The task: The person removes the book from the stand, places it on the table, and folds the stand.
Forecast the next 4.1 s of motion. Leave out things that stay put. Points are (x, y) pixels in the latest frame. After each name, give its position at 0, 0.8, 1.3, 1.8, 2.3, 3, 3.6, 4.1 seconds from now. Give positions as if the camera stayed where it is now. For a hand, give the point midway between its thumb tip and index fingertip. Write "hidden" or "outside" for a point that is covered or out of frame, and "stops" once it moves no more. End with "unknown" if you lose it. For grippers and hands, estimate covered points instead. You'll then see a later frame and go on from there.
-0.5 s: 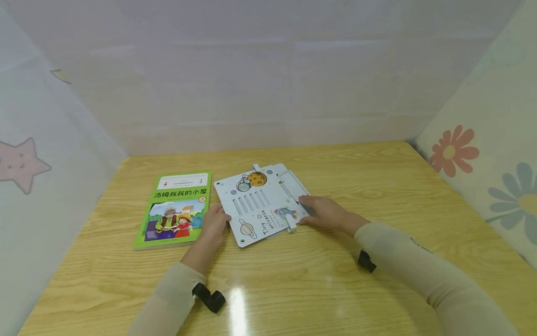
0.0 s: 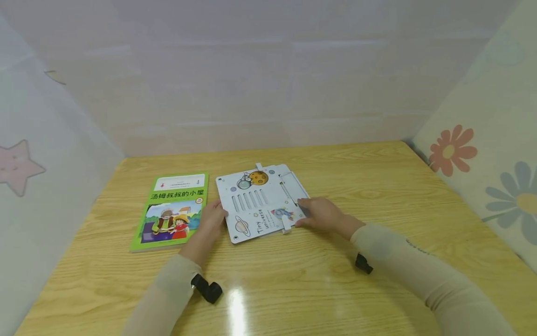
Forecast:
right hand: (302, 214) (301, 218) (302, 218) (299, 218) (280, 224) (280, 223) (280, 222) (284, 189)

